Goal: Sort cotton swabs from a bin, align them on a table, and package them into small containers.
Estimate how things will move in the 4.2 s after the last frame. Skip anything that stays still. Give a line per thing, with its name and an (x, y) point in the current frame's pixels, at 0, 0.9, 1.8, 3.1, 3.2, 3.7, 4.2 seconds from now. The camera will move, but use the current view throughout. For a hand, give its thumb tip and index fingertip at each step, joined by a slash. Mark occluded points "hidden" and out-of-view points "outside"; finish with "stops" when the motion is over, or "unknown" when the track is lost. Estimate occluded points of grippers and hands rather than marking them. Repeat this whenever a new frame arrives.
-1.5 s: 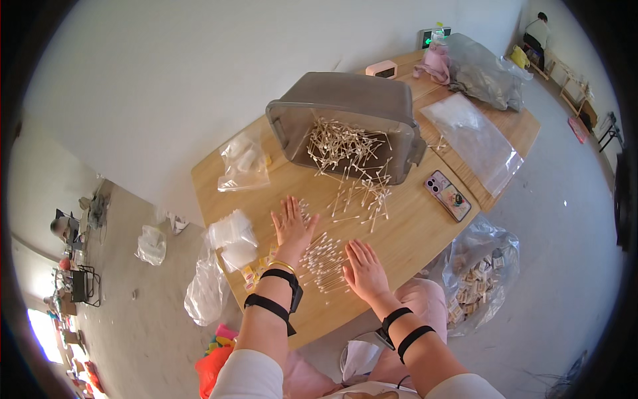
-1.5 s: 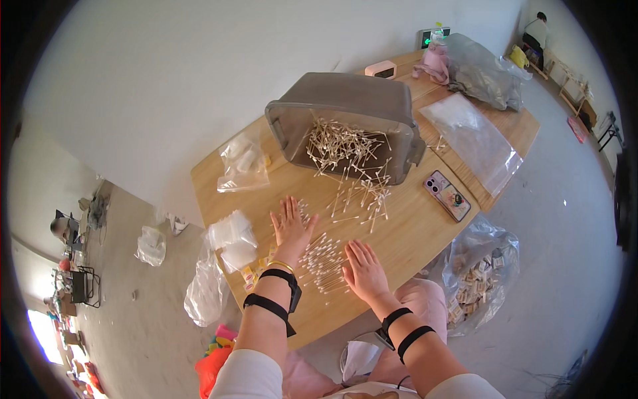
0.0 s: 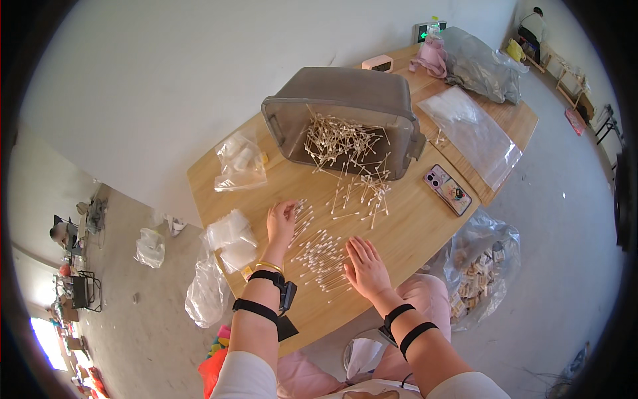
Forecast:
larger batch of cotton swabs: (324, 259) (324, 259) (324, 259) (324, 259) (324, 259) (333, 255) (338, 263)
left hand: (293, 212)/(295, 203) (315, 208)/(290, 191) unknown

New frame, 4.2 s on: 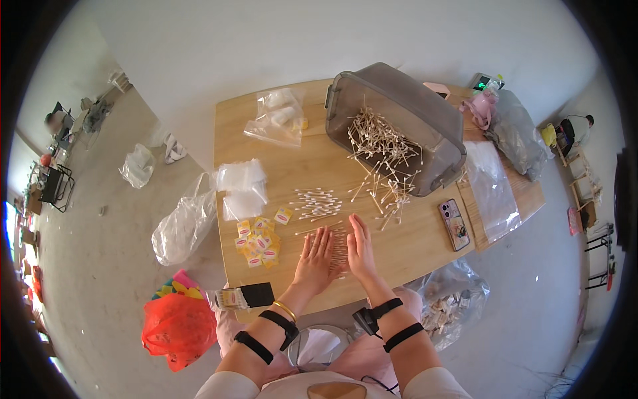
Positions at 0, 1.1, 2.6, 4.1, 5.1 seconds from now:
larger batch of cotton swabs: (338, 249) (323, 242) stops
right hand: (350, 236)/(353, 216) (376, 252)/(376, 240) (360, 259)/(362, 255) outside outside

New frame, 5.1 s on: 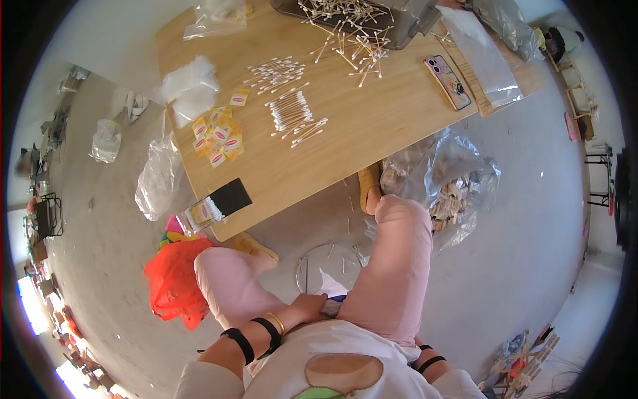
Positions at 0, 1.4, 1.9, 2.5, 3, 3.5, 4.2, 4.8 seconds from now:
left hand: (331, 321)/(323, 301) (318, 266)/(318, 253) (282, 264)/(283, 255) (391, 214)/(394, 212) (393, 187)/(396, 188) (401, 175)/(400, 175) (398, 186)/(400, 182) (400, 185)/(403, 182)
right hand: (407, 334)/(404, 336) (436, 268)/(426, 267) (443, 274)/(432, 273) (390, 196)/(390, 196) (342, 242)/(341, 243) (333, 234)/(328, 237) (335, 212)/(338, 212) (333, 194)/(332, 197)

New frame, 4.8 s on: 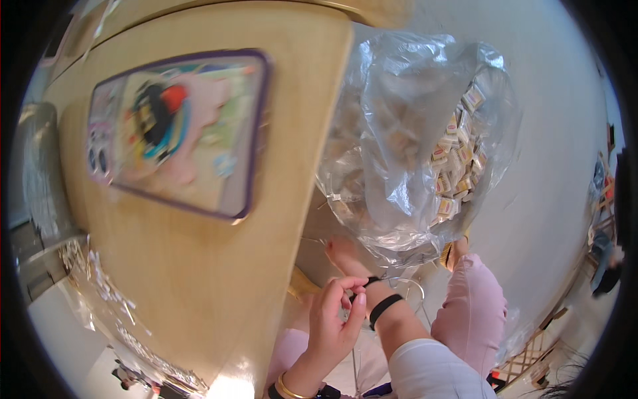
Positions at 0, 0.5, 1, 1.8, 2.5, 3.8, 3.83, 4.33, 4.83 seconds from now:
left hand: (365, 295)/(368, 282) (390, 298)/(393, 291) (377, 313)/(381, 306) (364, 297)/(373, 289) (338, 277)/(346, 264) (345, 269)/(341, 254) (345, 266)/(340, 252) (351, 388)/(351, 379) outside
right hand: (333, 242)/(336, 241) (321, 192)/(320, 195) (326, 206)/(325, 208) (389, 207)/(390, 210) (462, 242)/(450, 256) (408, 287)/(411, 287) (405, 284)/(409, 283) (420, 225)/(422, 221) (475, 323)/(471, 310)

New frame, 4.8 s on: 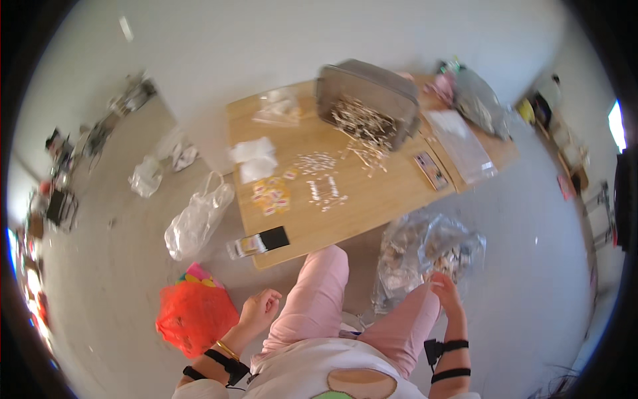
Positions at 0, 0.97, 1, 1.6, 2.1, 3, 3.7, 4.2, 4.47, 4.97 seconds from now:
single cotton swab: hidden hidden hidden hidden hidden (304, 243) (228, 212) hidden hidden hidden
left hand: (276, 304)/(278, 298) (252, 293)/(251, 290) (253, 293)/(253, 290) (242, 280)/(241, 276) (257, 253)/(258, 254) (299, 249)/(301, 249) (236, 217)/(237, 217) (309, 189)/(310, 181) (335, 198)/(336, 191) (402, 230)/(403, 227)
right hand: (432, 286)/(434, 275) (429, 275)/(426, 272) (428, 275)/(426, 272) (374, 241)/(371, 236) (342, 263)/(346, 250) (365, 270)/(377, 259) (336, 266)/(339, 253) (322, 260)/(325, 246) (321, 256)/(321, 242) (420, 298)/(415, 303)

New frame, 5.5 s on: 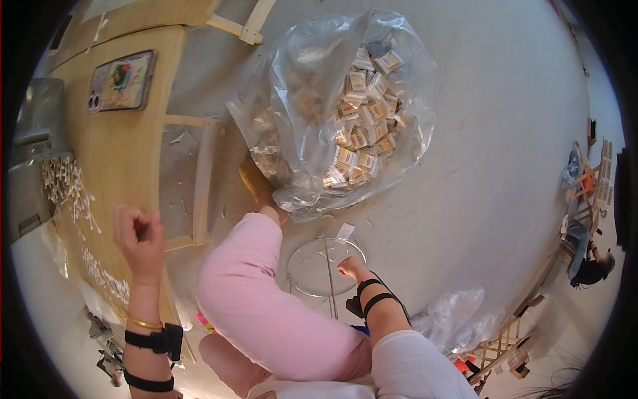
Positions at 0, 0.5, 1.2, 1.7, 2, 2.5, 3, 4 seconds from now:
left hand: (141, 222)/(129, 233) (130, 237)/(117, 254) (122, 245)/(112, 261) (122, 246)/(111, 261) (120, 250)/(109, 265) (120, 248)/(108, 266) (118, 248)/(108, 268) (130, 246)/(114, 262)
right hand: (319, 275)/(320, 276) (308, 261)/(305, 266) (316, 255)/(307, 263) (322, 258)/(312, 265) (318, 259)/(304, 267) (322, 263)/(310, 271) (316, 262)/(312, 265) (323, 244)/(322, 247)

